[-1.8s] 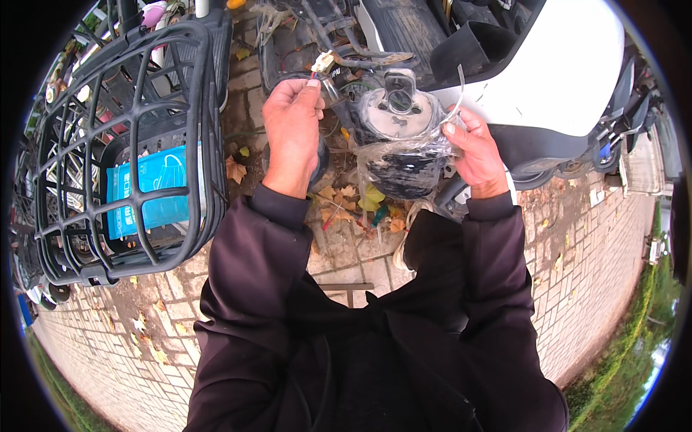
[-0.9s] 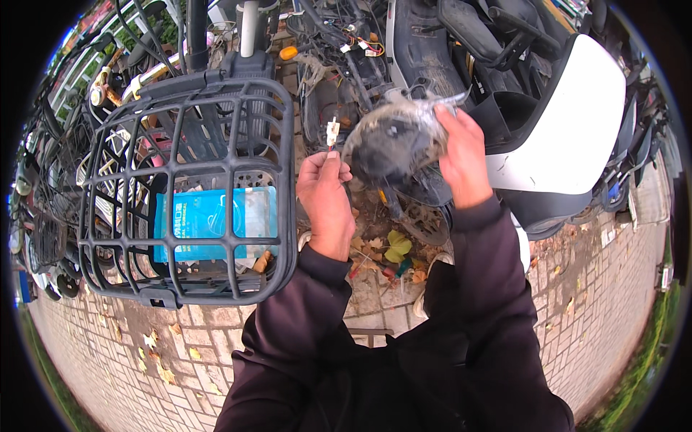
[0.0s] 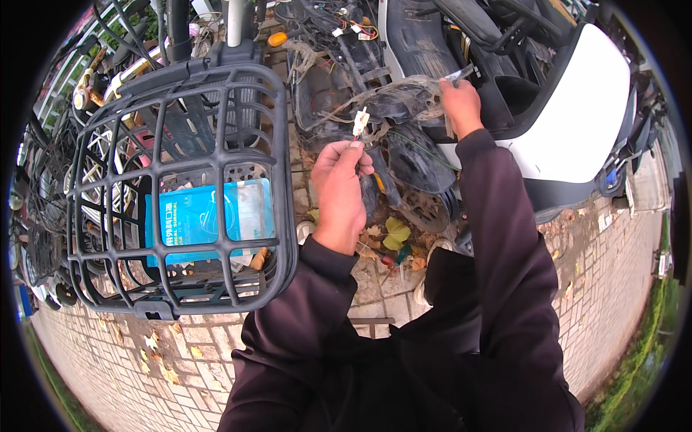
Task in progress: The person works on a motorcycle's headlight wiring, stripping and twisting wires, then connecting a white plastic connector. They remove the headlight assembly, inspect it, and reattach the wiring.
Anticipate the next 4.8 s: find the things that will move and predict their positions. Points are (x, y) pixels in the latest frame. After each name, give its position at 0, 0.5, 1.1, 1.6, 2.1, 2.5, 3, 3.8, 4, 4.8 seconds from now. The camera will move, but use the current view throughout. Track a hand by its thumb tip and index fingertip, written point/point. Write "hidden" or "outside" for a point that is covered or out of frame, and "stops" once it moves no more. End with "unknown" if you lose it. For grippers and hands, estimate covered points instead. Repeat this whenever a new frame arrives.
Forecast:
round black headlight with cable and white connector: (364, 194) (407, 227) (420, 220) (421, 223) (419, 214) (415, 221) (413, 216) (410, 217) (423, 216) (430, 202)
left hand: (357, 144)/(359, 146) (419, 181)/(423, 186) (440, 188)/(448, 192) (437, 185)/(445, 183) (438, 182)/(446, 180) (436, 180)/(443, 179) (430, 173)/(436, 172) (410, 163)/(413, 164) (421, 185)/(426, 180) (430, 200)/(411, 170)
right hand: (440, 77)/(455, 81) (435, 178)/(433, 161) (443, 190)/(447, 170) (441, 190)/(443, 170) (451, 181)/(448, 155) (463, 165)/(446, 146) (455, 167)/(434, 151) (435, 174)/(423, 173) (452, 165)/(437, 164) (486, 158)/(466, 150)

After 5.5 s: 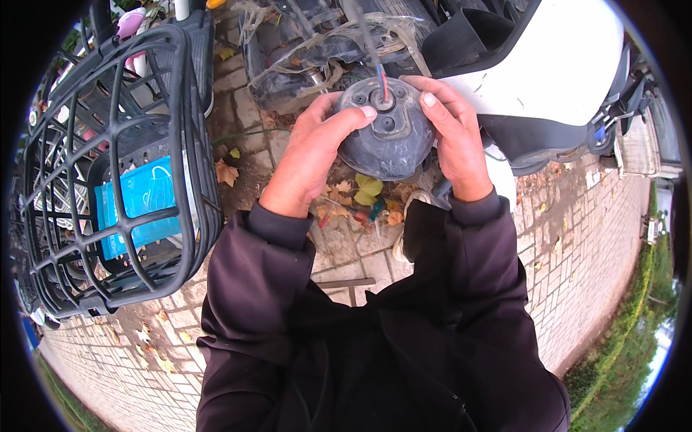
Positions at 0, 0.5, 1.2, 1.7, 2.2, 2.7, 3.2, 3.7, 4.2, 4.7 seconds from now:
round black headlight with cable and white connector: (384, 127) (386, 118) (386, 112) (393, 112) (373, 90) (383, 86) (388, 88) (382, 91) (382, 91) (392, 84)
left hand: (370, 110)/(363, 99) (356, 94)/(358, 88) (343, 92)/(349, 79) (363, 94)/(357, 79) (317, 68)/(349, 87) (321, 65)/(361, 98) (328, 63)/(366, 93) (303, 62)/(367, 102) (316, 61)/(356, 81) (339, 66)/(362, 83)
right hand: (423, 94)/(409, 81) (432, 92)/(413, 79) (436, 96)/(418, 70) (448, 80)/(416, 77) (441, 97)/(415, 76) (442, 86)/(412, 87) (449, 82)/(419, 91) (440, 84)/(418, 100) (440, 79)/(413, 103) (451, 75)/(411, 101)

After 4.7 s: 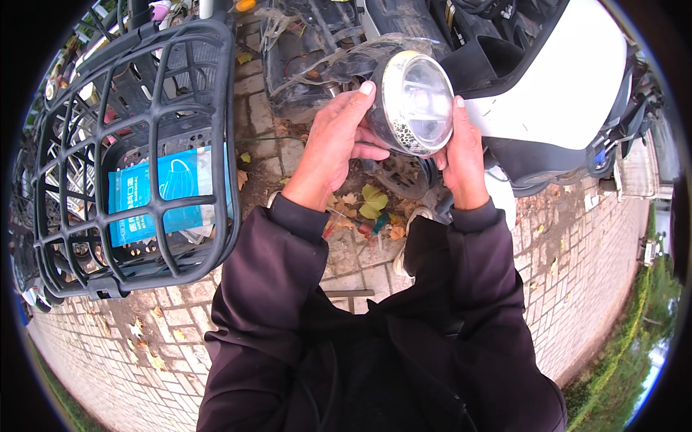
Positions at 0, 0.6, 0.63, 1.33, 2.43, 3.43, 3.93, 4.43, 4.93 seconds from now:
round black headlight with cable and white connector: (410, 104) (410, 101) (410, 102) (404, 102) (387, 105) (400, 112) (413, 111) (413, 105) (418, 106)
left hand: (364, 84)/(382, 100) (348, 84)/(376, 88) (348, 84)/(376, 88) (342, 84)/(373, 86) (328, 93)/(356, 87) (358, 99)/(363, 89) (388, 130)/(392, 100) (359, 95)/(355, 76) (367, 91)/(373, 82)
right hand: (463, 99)/(425, 121) (462, 106)/(440, 127) (461, 106)/(440, 126) (456, 105)/(433, 123) (444, 109)/(429, 127) (448, 106)/(426, 97) (470, 107)/(427, 91) unknown

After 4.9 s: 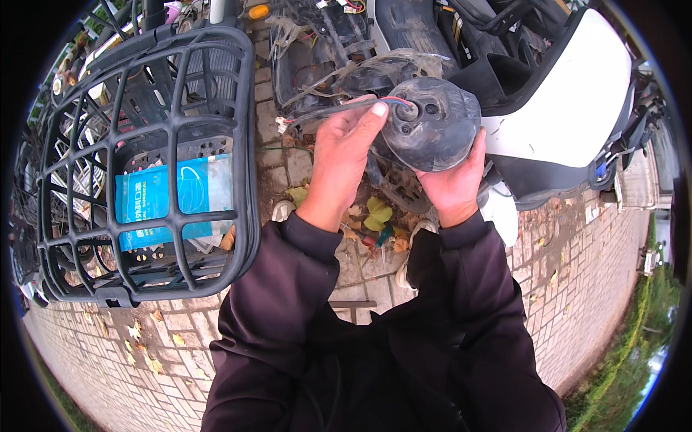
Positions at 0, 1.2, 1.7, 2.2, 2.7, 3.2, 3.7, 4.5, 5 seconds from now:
round black headlight with cable and white connector: (429, 124) (456, 123) (413, 139) (398, 117) (396, 118) (390, 115) (397, 117) (415, 126) (410, 129)
left hand: (381, 109)/(386, 99) (420, 166)/(413, 114) (358, 103)/(416, 119) (346, 99)/(389, 97) (348, 103)/(385, 100) (343, 101)/(378, 97) (350, 103)/(388, 101) (367, 109)/(379, 108) (408, 136)/(370, 104)
right hand: (484, 128)/(440, 105) (481, 124)/(453, 105) (466, 114)/(428, 111) (411, 167)/(426, 147) (405, 162)/(413, 155) (405, 160)/(412, 142) (408, 163)/(414, 151) (434, 146)/(458, 107) (436, 135)/(445, 111)

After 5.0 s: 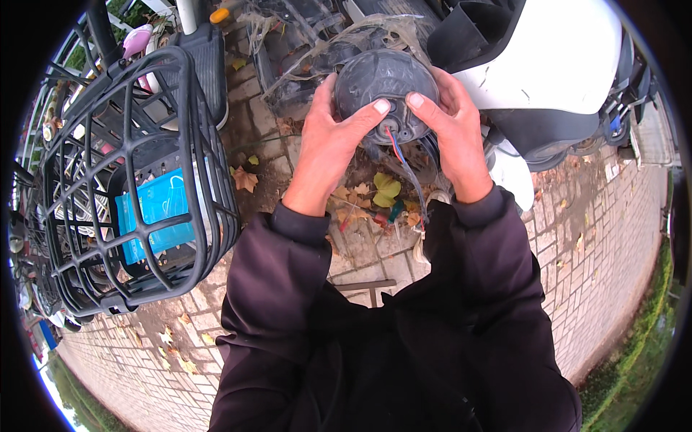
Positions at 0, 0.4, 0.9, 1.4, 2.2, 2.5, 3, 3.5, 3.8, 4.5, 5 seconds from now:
round black headlight with cable and white connector: (386, 95) (380, 91) (356, 76) (361, 79) (362, 82) (360, 83) (360, 86) (359, 86) (363, 87) (373, 94) (386, 104)
left hand: (380, 103)/(342, 79) (371, 93)/(344, 77) (326, 74)/(337, 79) (324, 76)/(350, 83) (321, 81)/(361, 88) (322, 84)/(358, 88) (323, 88)/(360, 87) (319, 86)/(361, 92) (319, 85)/(365, 95) (330, 81)/(356, 103) (343, 75)/(355, 134)
right hand: (411, 96)/(424, 71) (430, 85)/(423, 73) (398, 116)/(390, 123) (385, 115)/(399, 79) (398, 112)/(405, 93) (394, 119)/(397, 93) (390, 121)/(388, 109) (386, 121)/(395, 109) (386, 122)/(396, 110) (405, 133)/(423, 57) (396, 145)/(414, 68)

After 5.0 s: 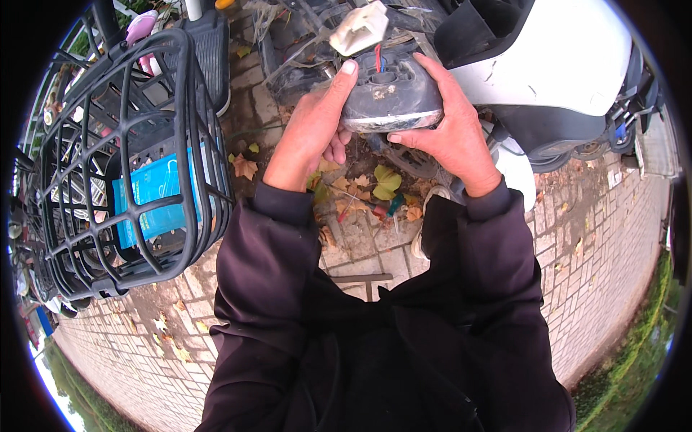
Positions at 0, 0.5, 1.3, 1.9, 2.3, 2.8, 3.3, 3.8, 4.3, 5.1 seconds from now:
round black headlight with cable and white connector: (389, 93) (391, 86) (340, 93) (349, 76) (350, 75) (359, 71) (381, 85) (397, 100) (401, 103) (402, 104)
small screwdriver: hidden hidden hidden hidden hidden (434, 160) (439, 119) (426, 119) (428, 136) (432, 136)
left hand: (346, 61)/(357, 122) (336, 61)/(346, 110) (255, 57)/(328, 40) (274, 71)/(333, 61) (279, 67)/(335, 58) (303, 57)/(348, 57) (336, 59)/(375, 70) (362, 71)/(393, 82) (377, 72)/(404, 85) (385, 76)/(401, 87)
right hand: (398, 135)/(419, 57) (392, 122)/(424, 51) (411, 106)/(397, 93) (337, 224)/(340, 215) (349, 218)/(350, 210) (433, 170)/(425, 156) (447, 139)/(446, 116) (435, 137)/(431, 119) (440, 154)/(436, 138) (446, 156)/(439, 141)

